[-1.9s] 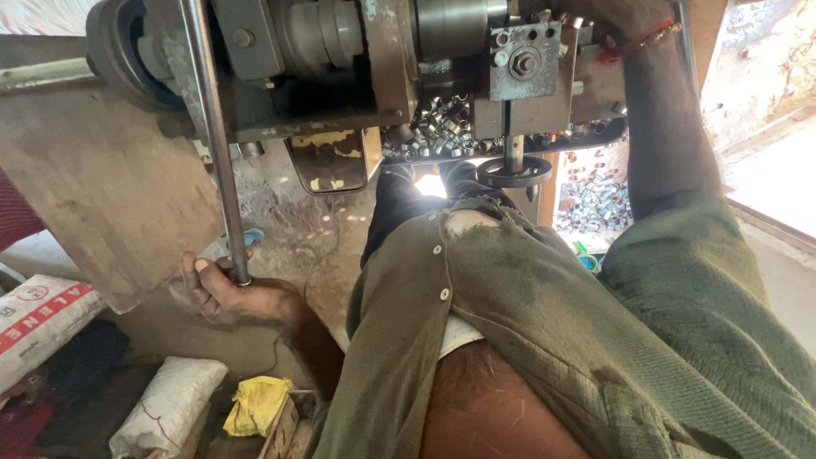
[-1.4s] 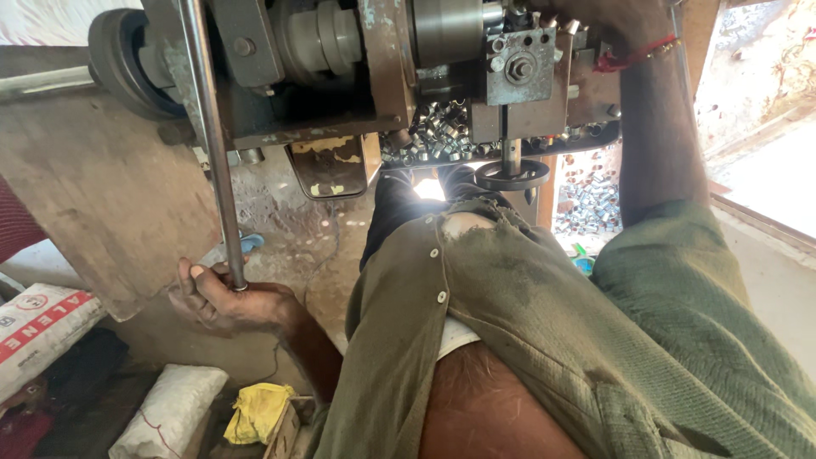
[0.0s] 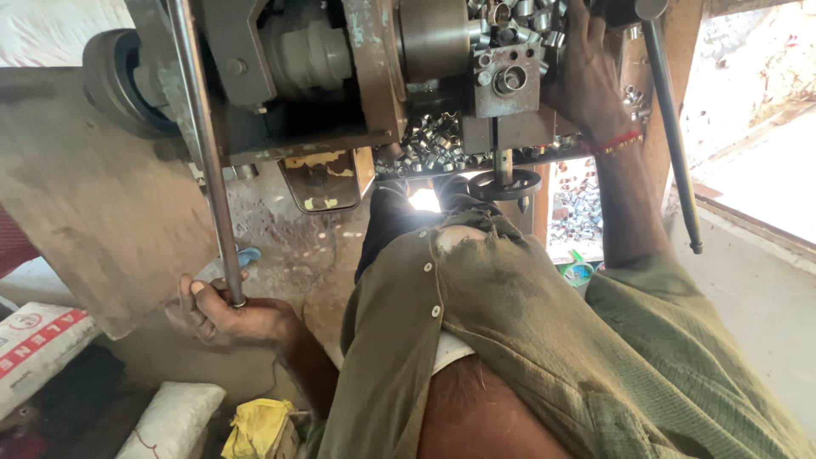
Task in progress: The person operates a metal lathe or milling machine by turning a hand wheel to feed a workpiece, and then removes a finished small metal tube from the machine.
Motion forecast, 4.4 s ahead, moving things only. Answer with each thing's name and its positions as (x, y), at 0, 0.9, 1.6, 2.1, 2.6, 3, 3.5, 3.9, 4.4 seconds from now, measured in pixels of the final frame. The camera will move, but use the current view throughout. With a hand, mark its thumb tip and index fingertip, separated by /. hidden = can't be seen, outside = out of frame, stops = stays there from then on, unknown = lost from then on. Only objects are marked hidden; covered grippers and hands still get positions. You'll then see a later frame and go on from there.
bunch of shiny metal rings: (520, 22) (497, 17) hidden hidden hidden (489, 19) hidden hidden hidden
left hand: (205, 291)/(202, 277) (194, 294)/(183, 280) (190, 291)/(187, 276) (192, 293)/(187, 278) (194, 292)/(184, 278) (193, 291)/(184, 276) (195, 294)/(189, 277) (210, 287)/(203, 276) (210, 289)/(201, 273)
right hand: (527, 80)/outside (515, 37)/(513, 10) unknown

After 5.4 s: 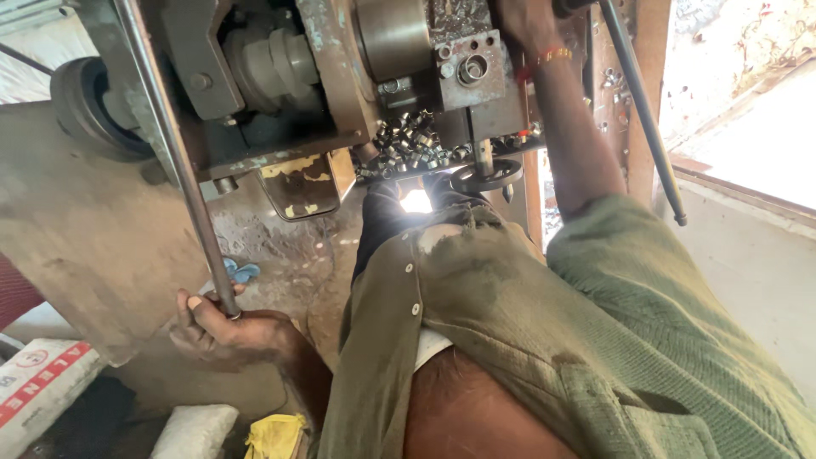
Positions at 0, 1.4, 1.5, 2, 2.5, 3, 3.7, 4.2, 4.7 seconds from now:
small metal tube ring: (473, 69) (473, 69) (473, 69) (473, 69) hidden hidden (401, 200) (429, 160) (415, 154)
orange plastic tube: (524, 134) (524, 134) (524, 134) (524, 134) (524, 134) (524, 134) hidden hidden (515, 172)
left hand: (195, 304)/(187, 289) (390, 122)/(385, 87) (389, 119)/(386, 86) (392, 130)/(389, 102) (456, 114)/(473, 76) (459, 72)/(469, 32) (386, 195)/(405, 192) (431, 180)/(402, 125) (419, 176)/(400, 130)
right hand: (498, 3)/(506, 5) (529, 98)/(540, 75) (526, 97)/(530, 79) (513, 106)/(509, 91) (518, 115)/(512, 97) (581, 134)/(594, 124) (508, 132)/(513, 125) (513, 134)/(517, 140) (527, 155)/(524, 155)

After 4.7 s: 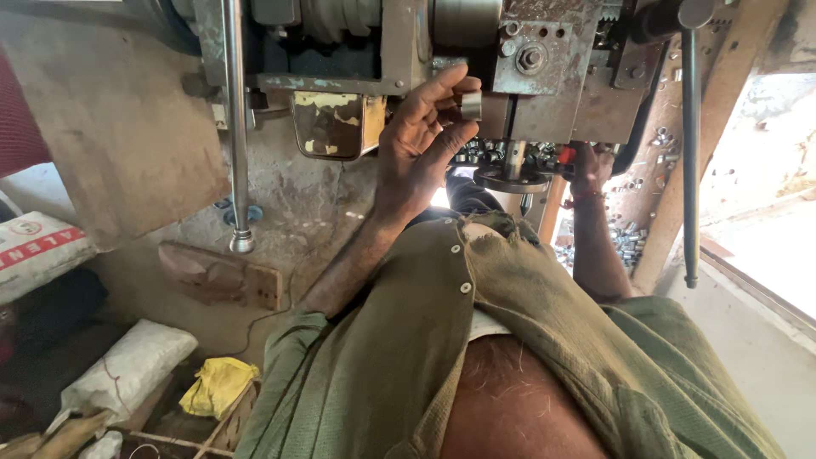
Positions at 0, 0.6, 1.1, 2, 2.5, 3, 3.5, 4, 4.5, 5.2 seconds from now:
small metal tube ring: (471, 106) (449, 113) (434, 112) (437, 104) (432, 111) (437, 120) (438, 177) (438, 193) hidden hidden
orange plastic tube: (566, 154) (623, 142) (597, 59) (498, 114) (490, 119) (489, 129) (487, 177) (499, 183) (568, 144) hidden
left hand: (470, 132)/(457, 78) (414, 119)/(456, 83) (407, 127)/(423, 79) (421, 120)/(426, 83) (409, 126)/(417, 92) (417, 127)/(424, 101) (453, 209)/(448, 154) (455, 206)/(451, 185) (436, 142)/(436, 142) (359, 222)/(354, 217)
right hand: (579, 141)/(575, 141) (592, 157)/(626, 151) (568, 88)/(607, 62) (507, 135)/(515, 117) (502, 138)/(506, 116) (491, 145)/(502, 121) (489, 188)/(479, 159) (489, 196)/(515, 170) (566, 141)/(559, 149) (534, 224)/(534, 235)

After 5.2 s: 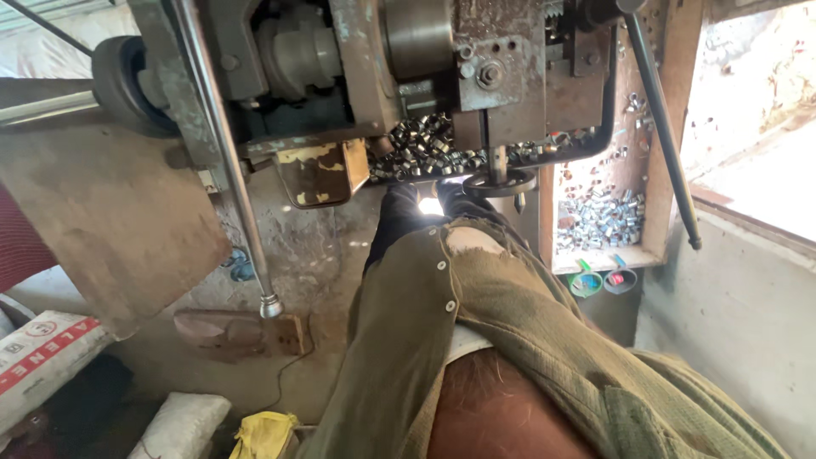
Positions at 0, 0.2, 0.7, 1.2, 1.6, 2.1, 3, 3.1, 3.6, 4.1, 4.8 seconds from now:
long chrome lever: (227, 153) (227, 153) (227, 153) (270, 123) (241, 116) (207, 138) (178, 122) (171, 127) (154, 125) (152, 130) (152, 131)
black hand wheel: (498, 184) (498, 184) (498, 184) (522, 174) (520, 172) (513, 167) (516, 163) (514, 162) (502, 158) (498, 144) (493, 141)
left hand: (365, 249)/(358, 244) (343, 248)/(340, 242) (250, 262)/(249, 241) (347, 259)/(356, 229) (301, 264)/(310, 247) (174, 273)/(209, 275) (107, 310)/(89, 319) (96, 315)/(79, 324) (71, 306)/(55, 313) stops
right hand: (532, 238)/(533, 248) (530, 237)/(533, 248) (531, 192)/(559, 173) (513, 162)/(523, 157) (511, 163)/(522, 151) (483, 174)/(494, 176) (477, 184)/(483, 187) (476, 183)/(482, 186) (457, 191)/(457, 192) (476, 191)/(476, 194) (482, 205)/(484, 200)

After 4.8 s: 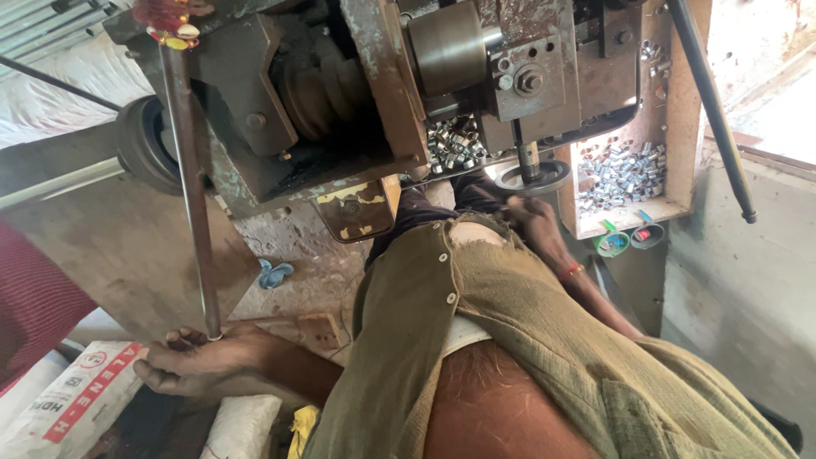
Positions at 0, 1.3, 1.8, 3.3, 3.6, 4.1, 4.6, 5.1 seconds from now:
left hand: (149, 356)/(136, 359) (152, 358)/(140, 360) (151, 350)/(139, 349) (153, 359)/(140, 354) (152, 360)/(139, 354) (157, 360)/(145, 355) (154, 360)/(138, 353) (210, 332)/(178, 348)
right hand: (508, 205)/(509, 198) (595, 169)/(566, 200) (523, 188)/(520, 187) (549, 184)/(535, 192) (590, 173)/(557, 196) (595, 167)/(563, 201) (511, 188)/(511, 189) (543, 191)/(535, 183)

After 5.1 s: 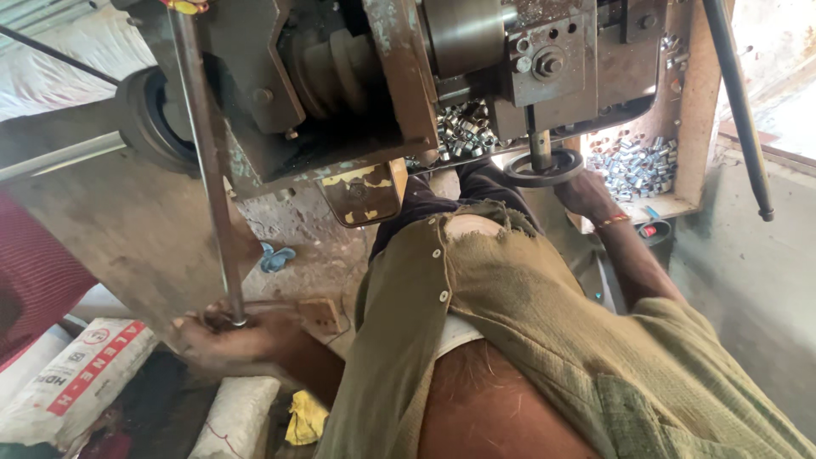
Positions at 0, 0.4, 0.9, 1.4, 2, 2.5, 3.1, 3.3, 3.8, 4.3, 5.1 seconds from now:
long chrome lever: (212, 170) (202, 170) (203, 174) (201, 173) (199, 172) (200, 170) (199, 170) (198, 168) (202, 173) (200, 170) (196, 166)
left hand: (215, 308)/(182, 322) (161, 332)/(145, 325) (157, 335)/(145, 327) (158, 334)/(148, 324) (161, 332)/(145, 325) (163, 331)/(149, 324) (157, 329)/(147, 321) (157, 329)/(143, 324) (155, 329)/(147, 322) (156, 328)/(147, 325) (166, 327)/(157, 318)
right hand: (554, 179)/(547, 170) (539, 192)/(530, 192) (558, 172)/(543, 179) (607, 160)/(569, 192) (549, 178)/(544, 180) (521, 199)/(517, 203) (551, 190)/(546, 176) (521, 179)/(522, 173) (603, 161)/(563, 181) (608, 154)/(578, 191) (514, 190)/(512, 178)

